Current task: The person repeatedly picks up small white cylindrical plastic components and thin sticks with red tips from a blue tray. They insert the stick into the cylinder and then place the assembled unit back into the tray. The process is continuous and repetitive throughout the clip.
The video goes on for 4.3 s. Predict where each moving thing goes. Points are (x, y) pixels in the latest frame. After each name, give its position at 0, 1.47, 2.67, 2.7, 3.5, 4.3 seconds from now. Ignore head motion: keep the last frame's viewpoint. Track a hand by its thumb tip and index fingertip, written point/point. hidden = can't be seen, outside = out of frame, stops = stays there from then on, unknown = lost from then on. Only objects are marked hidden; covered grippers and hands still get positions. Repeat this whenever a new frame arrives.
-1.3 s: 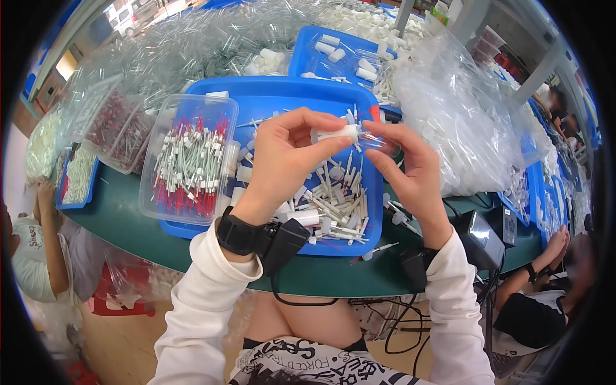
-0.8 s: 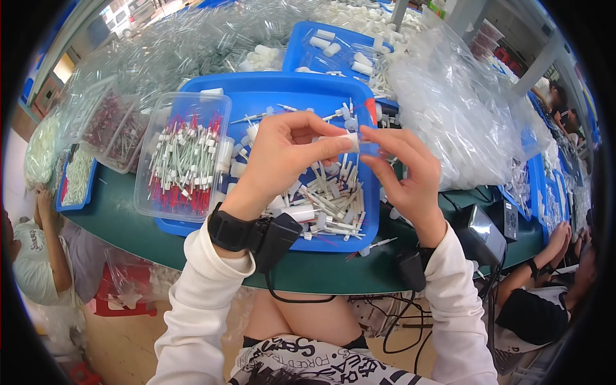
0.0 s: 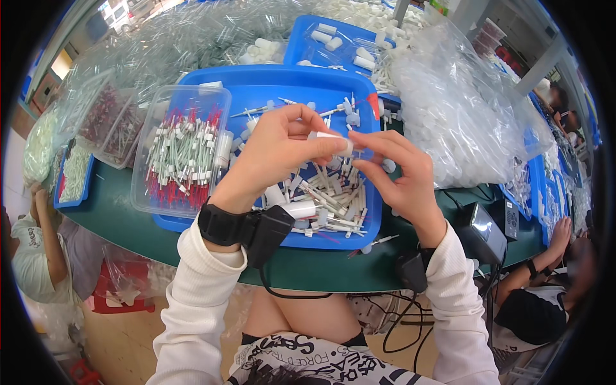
white cylinder with cap: (332, 144) (381, 149) (382, 155) (382, 155) (382, 150) (385, 148)
left hand: (336, 145)/(335, 130) (344, 152)/(356, 135) (345, 159)/(355, 137) (345, 159)/(356, 138) (344, 158)/(354, 138) (350, 157)/(359, 131)
right hand: (361, 165)/(355, 136) (372, 163)/(377, 135) (365, 163)/(377, 137) (365, 163)/(377, 138) (374, 161)/(377, 138) (377, 159)/(382, 135)

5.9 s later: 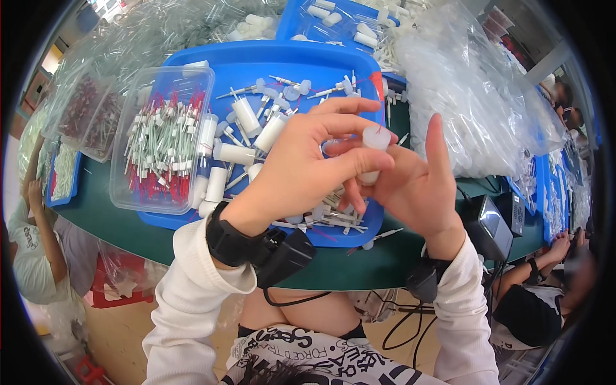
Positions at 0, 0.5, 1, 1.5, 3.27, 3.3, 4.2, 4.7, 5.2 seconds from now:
white cylinder with cap: (373, 154) (382, 165) (267, 69) hidden hidden hidden hidden hidden hidden
thin stick with translucent cap: hidden hidden hidden hidden (297, 54) (299, 55) (339, 89) (346, 104) (343, 118)
white plastic cylinder: hidden hidden hidden hidden hidden hidden (403, 108) (390, 112) (370, 123)
left hand: (377, 162)/(387, 147) (382, 163)/(392, 144) (279, 70)/(271, 50) (280, 76)/(269, 47) (283, 69)/(276, 53) (285, 70)/(277, 54) (318, 96)/(315, 72) (328, 112)/(327, 89) (342, 128)/(341, 110)
right hand: (433, 114)/(343, 167) (406, 124)/(365, 174) (408, 111)/(388, 119) (313, 147)/(331, 140) (352, 151)/(340, 115) (354, 151)/(343, 118) (399, 122)/(396, 92) (393, 121)/(394, 99) (376, 140)/(381, 114)

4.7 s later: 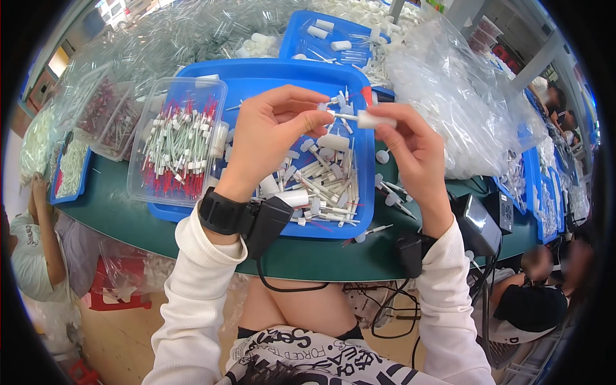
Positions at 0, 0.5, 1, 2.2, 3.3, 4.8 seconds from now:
thin stick with translucent cap: (339, 115) (336, 126) (302, 98) hidden hidden hidden
white plastic cylinder: (376, 120) (359, 130) (323, 97) (334, 135) (361, 136) (368, 141)
left hand: (324, 121)/(323, 102) (335, 134)/(335, 119) (315, 105)/(308, 86) (330, 129)/(333, 124) (332, 142)/(341, 120) (330, 149)/(342, 128)
right hand: (379, 128)/(380, 109) (365, 144)/(369, 123) (346, 179)/(366, 169) (364, 148)/(363, 120) (358, 149)/(359, 123) (359, 152)/(365, 128)

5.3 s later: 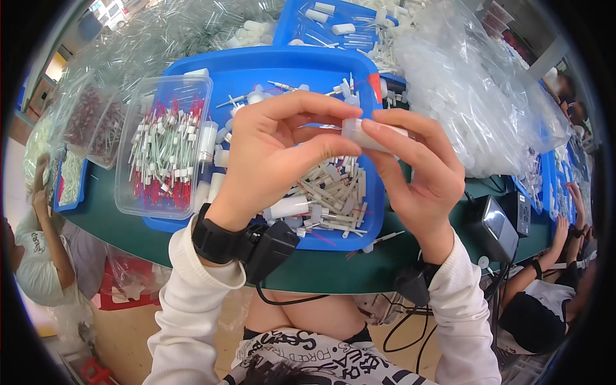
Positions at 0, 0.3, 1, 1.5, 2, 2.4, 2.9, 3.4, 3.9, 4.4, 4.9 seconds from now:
white plastic cylinder: (377, 135) (374, 134) (382, 130) (395, 150) (408, 148) (403, 154) (398, 157) (407, 159) (374, 142) (371, 129) (364, 120)
left hand: (344, 147)/(349, 108) (344, 140)/(347, 105) (344, 137)/(352, 107) (344, 118)/(345, 77) (339, 110)/(352, 96) (344, 111)/(349, 99) (336, 107)/(348, 99) (344, 115)/(355, 105) (353, 150)/(363, 115) (344, 138)/(344, 103) (338, 133)/(331, 94)
right hand: (372, 148)/(371, 122) (366, 153)/(369, 118) (374, 144)/(379, 116) (407, 124)/(388, 168) (428, 113)/(406, 151) (423, 114)/(411, 163) (408, 116)/(394, 148) (420, 112)/(412, 165) (402, 135)/(382, 104) (382, 136)/(383, 104) (398, 130)/(387, 120)

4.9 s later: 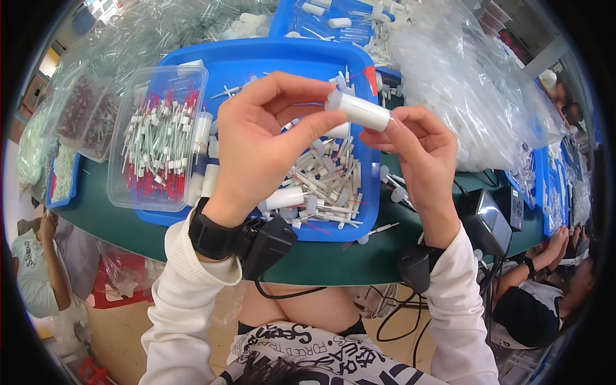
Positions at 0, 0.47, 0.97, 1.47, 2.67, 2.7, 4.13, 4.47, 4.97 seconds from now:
white plastic cylinder: (362, 111) (351, 124) (322, 143) (316, 129) (317, 151) stops
thin stick with translucent cap: hidden hidden hidden hidden (322, 99) (324, 101) (335, 96) (337, 105) (299, 97)
white plastic cylinder: hidden hidden hidden hidden (389, 118) (385, 120) (359, 126) (370, 127) (329, 112)
left hand: (336, 123)/(329, 84) (296, 87)/(297, 54) (266, 112)/(261, 92) (276, 84)/(281, 65) (299, 108)/(304, 73) (299, 108)/(303, 73) (322, 114)/(318, 95) (317, 119)/(318, 106) (307, 109)/(281, 90)
right hand: (395, 121)/(383, 112) (360, 146)/(362, 121) (348, 139)/(347, 120) (354, 137)/(363, 120) (380, 136)/(377, 104) (378, 137)/(377, 104) (346, 153)/(360, 121) (358, 149)/(379, 110) (362, 188)/(410, 112)

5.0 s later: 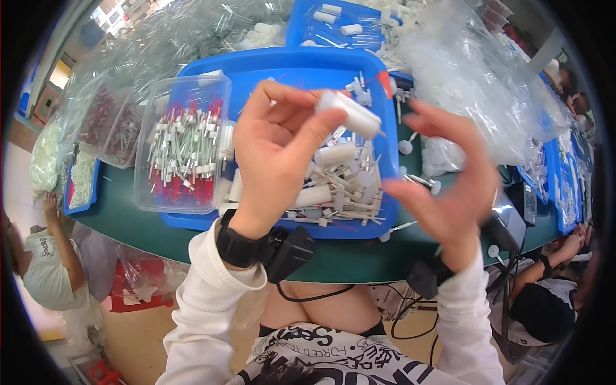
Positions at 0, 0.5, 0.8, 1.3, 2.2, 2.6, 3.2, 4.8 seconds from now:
white plastic cylinder: (354, 116) (349, 115) (351, 123) (352, 116) (351, 108) (354, 115) (365, 115) (378, 137)
clear plastic sleeve: hidden hidden hidden hidden (412, 112) (397, 118) (393, 121) hidden
left hand: (334, 113)/(309, 96) (346, 110)/(311, 72) (351, 119)/(318, 74) (346, 115)/(319, 74) (338, 114)/(337, 99) (339, 120)/(340, 108) (340, 124)/(344, 105) (347, 146)/(352, 114)
right hand: (387, 185)/(428, 114) outside outside (472, 192)/(475, 174) (413, 131)/(407, 101) (395, 141)/(396, 104) (386, 141)/(386, 107) (372, 151)/(374, 121)

